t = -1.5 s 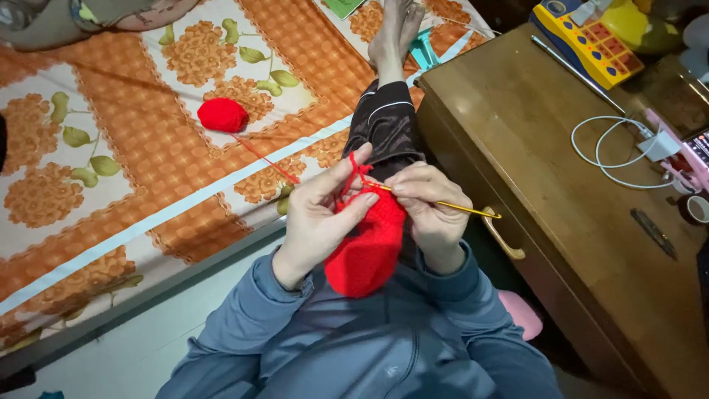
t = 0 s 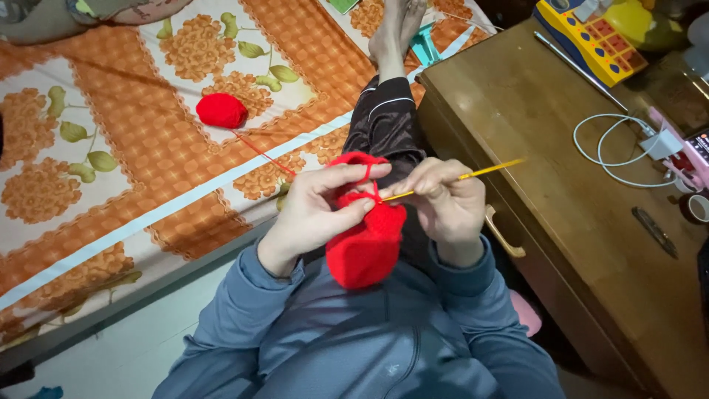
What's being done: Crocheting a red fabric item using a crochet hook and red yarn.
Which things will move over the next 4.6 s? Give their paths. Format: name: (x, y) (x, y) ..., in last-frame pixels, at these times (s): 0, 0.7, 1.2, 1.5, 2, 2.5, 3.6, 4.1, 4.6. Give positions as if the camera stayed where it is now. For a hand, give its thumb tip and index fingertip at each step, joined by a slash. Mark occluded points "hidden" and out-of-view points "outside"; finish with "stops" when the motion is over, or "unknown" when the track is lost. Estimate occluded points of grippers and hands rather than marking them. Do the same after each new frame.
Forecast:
gold crochet hook: (449, 181) (436, 178) (432, 175) (441, 174) (450, 192) (447, 212) (434, 159) (445, 174) (446, 178)
left hand: (375, 205)/(384, 167) (375, 197)/(379, 160) (370, 193)/(371, 150) (369, 194)/(372, 153) (366, 194)/(368, 155) (365, 187)/(370, 154) (360, 182)/(361, 142) (361, 184)/(360, 144) (363, 190)/(359, 144)
right hand: (428, 180)/(418, 190) (407, 176)/(400, 178) (407, 173)/(401, 173) (413, 176)/(404, 172) (416, 188)/(405, 186) (400, 192)/(397, 193) (413, 156)/(406, 158) (411, 174)/(404, 175) (405, 175)/(400, 176)

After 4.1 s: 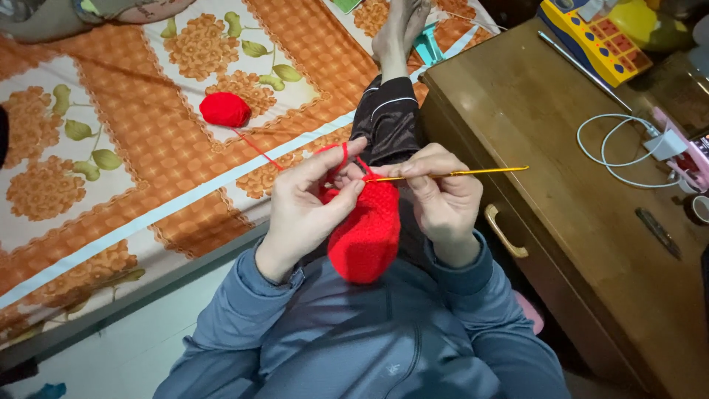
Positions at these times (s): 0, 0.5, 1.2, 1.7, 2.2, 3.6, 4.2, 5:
gold crochet hook: (446, 174) (448, 177) (445, 167) (449, 208) (448, 185) (452, 210) (450, 175) (444, 172)
red crocheted piece: (364, 231) (367, 233) (365, 235) (364, 224) (381, 228) (373, 229) (374, 232) (384, 231)
left hand: (363, 184)/(362, 143) (365, 189)/(361, 143) (366, 192)/(362, 149) (362, 188)/(365, 150) (375, 192)/(374, 153) (371, 190)/(370, 151) (374, 196)/(369, 154) (375, 196)/(372, 153)
right hand: (413, 174)/(405, 175) (407, 174)/(401, 175) (421, 164)/(415, 167) (401, 189)/(396, 190) (407, 175)/(400, 176) (398, 189)/(393, 190) (425, 170)/(416, 175) (420, 167)/(411, 172)

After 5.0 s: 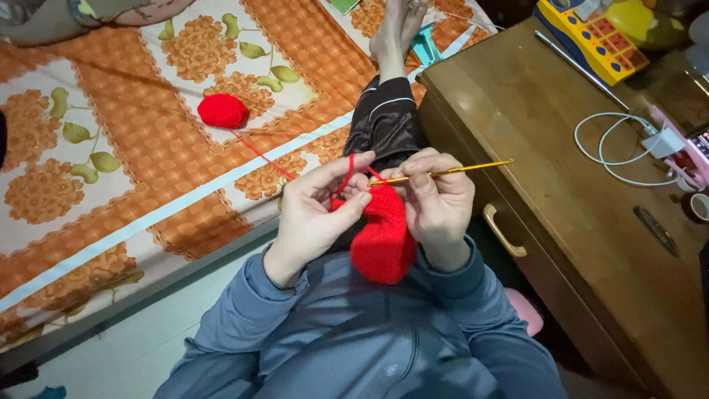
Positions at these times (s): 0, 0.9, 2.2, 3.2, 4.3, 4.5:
gold crochet hook: (441, 173) (451, 184) (449, 202) (464, 198) (447, 189) (446, 186)
left hand: (372, 197)/(369, 155) (372, 195)/(373, 159) (376, 194)/(372, 156) (369, 195)/(371, 171) (369, 201)/(369, 166) (371, 201)/(370, 164)
right hand: (417, 169)/(408, 173) (419, 182)/(413, 184) (399, 180)/(394, 182) (415, 195)/(410, 198) (406, 189)/(403, 187) (410, 186)/(405, 183)

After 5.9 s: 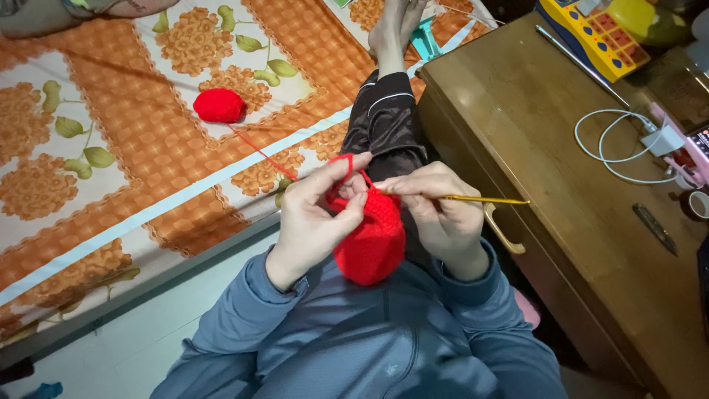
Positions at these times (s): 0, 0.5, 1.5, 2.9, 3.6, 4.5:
gold crochet hook: (452, 197) (433, 229) (435, 132) (458, 134) (448, 173) (444, 201)
red crocheted piece: (369, 234) (369, 234) (387, 236) (386, 203) (391, 209) (374, 218)
left hand: (368, 196)/(368, 157) (361, 188)/(363, 154) (376, 171)/(365, 108) (369, 159)/(357, 95) (374, 159)/(358, 100) (362, 169)/(352, 106)
right hand: (400, 188)/(396, 188) (388, 202)/(377, 201) (418, 132)/(412, 134) (414, 133)/(408, 136) (403, 156)/(400, 157) (401, 186)/(398, 183)

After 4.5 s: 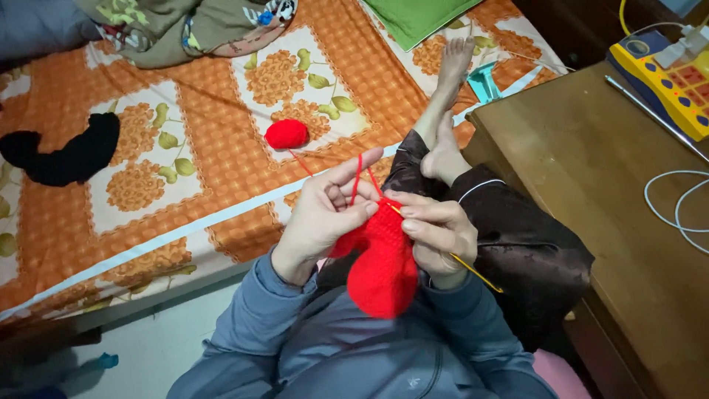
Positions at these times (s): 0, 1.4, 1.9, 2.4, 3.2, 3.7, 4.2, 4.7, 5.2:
gold crochet hook: (448, 252) (442, 200) (441, 185) (449, 216) (466, 215) (468, 196) (451, 197) (459, 191) (455, 187)
red crocheted piece: (381, 257) (389, 246) (386, 247) (390, 251) (375, 253) (377, 259) (389, 239) (399, 246) (397, 249)
left hand: (379, 209)/(376, 152) (396, 204)/(411, 190) (393, 198)/(384, 154) (403, 210)/(388, 158) (390, 217)/(395, 164) (388, 226)/(405, 185) (412, 208)/(412, 160) (389, 215)/(399, 168) (388, 219)/(401, 170)
right hand: (408, 231)/(405, 228) (418, 187)/(413, 178) (428, 180)/(421, 171) (415, 206)/(408, 196) (432, 210)/(420, 207) (452, 197)/(434, 204) (424, 191)/(413, 193) (440, 188)/(427, 190) (435, 185)/(423, 188)

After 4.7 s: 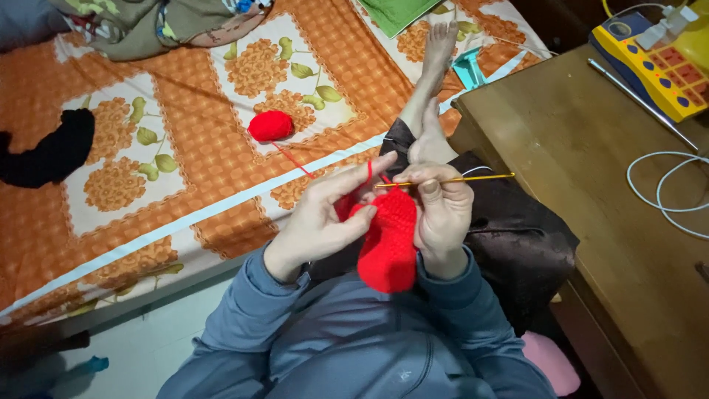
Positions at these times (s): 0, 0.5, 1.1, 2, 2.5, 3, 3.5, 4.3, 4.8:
gold crochet hook: (445, 181) (442, 176) (453, 167) (439, 170) (442, 171) (439, 184) (436, 186) (439, 187) (444, 188)
red crocheted piece: (387, 238) (385, 242) (397, 236) (383, 243) (396, 231) (375, 243) (347, 256) (367, 252) (337, 260)
left hand: (375, 207)/(384, 158) (374, 211)/(387, 161) (357, 251)/(386, 181) (354, 260)/(378, 175) (375, 207)/(366, 150) (385, 205)/(363, 139) (373, 222)/(392, 153) (381, 224)/(380, 155) (363, 215)/(385, 157)
right hand: (426, 178)/(413, 181) (421, 175)/(409, 178) (414, 175)/(408, 177) (406, 177)/(400, 179) (414, 172)/(404, 173) (423, 180)/(408, 182) (410, 192)/(396, 192) (412, 185)/(406, 185) (421, 195)/(404, 191)

